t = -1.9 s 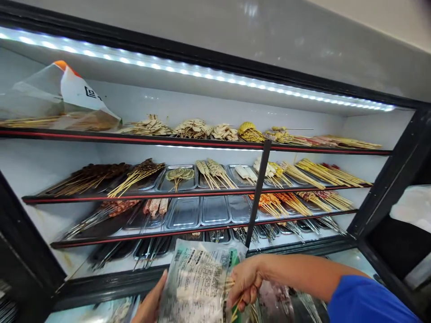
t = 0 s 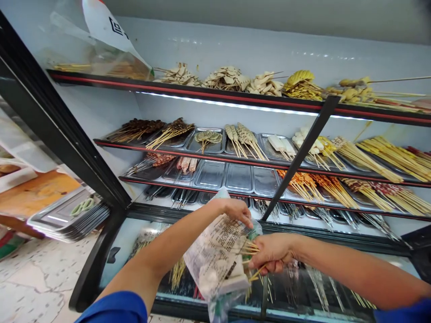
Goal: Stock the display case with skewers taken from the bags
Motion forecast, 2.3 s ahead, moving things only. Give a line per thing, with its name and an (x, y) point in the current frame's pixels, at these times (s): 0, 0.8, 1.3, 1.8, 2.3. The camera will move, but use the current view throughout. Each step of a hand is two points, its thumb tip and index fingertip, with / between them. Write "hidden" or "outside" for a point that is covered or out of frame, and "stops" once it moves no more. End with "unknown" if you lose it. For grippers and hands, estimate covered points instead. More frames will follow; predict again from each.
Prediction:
clear plastic bag with green print: (217, 251) (198, 255) (195, 242) (197, 224) (198, 221)
bunch of white food skewers: (230, 260) (240, 246) (241, 236) (225, 231) (218, 238)
left hand: (250, 226)/(246, 225) (220, 197)/(207, 206) (187, 182)/(187, 179) (187, 236)/(200, 235) (174, 230)/(183, 237)
right hand: (251, 273)/(260, 269) (271, 259)/(273, 259) (268, 243)/(270, 244) (241, 239)/(246, 242) (232, 244)/(237, 249)

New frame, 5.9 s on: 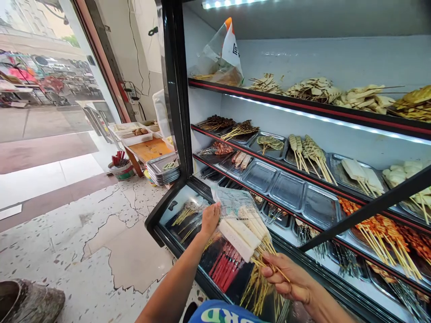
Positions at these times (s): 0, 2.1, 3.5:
clear plastic bag with green print: hidden (237, 240) (228, 220)
bunch of white food skewers: (248, 237) (244, 247) (276, 228)
right hand: (264, 253)/(266, 262) (248, 266)/(253, 263) (309, 249)/(314, 252)

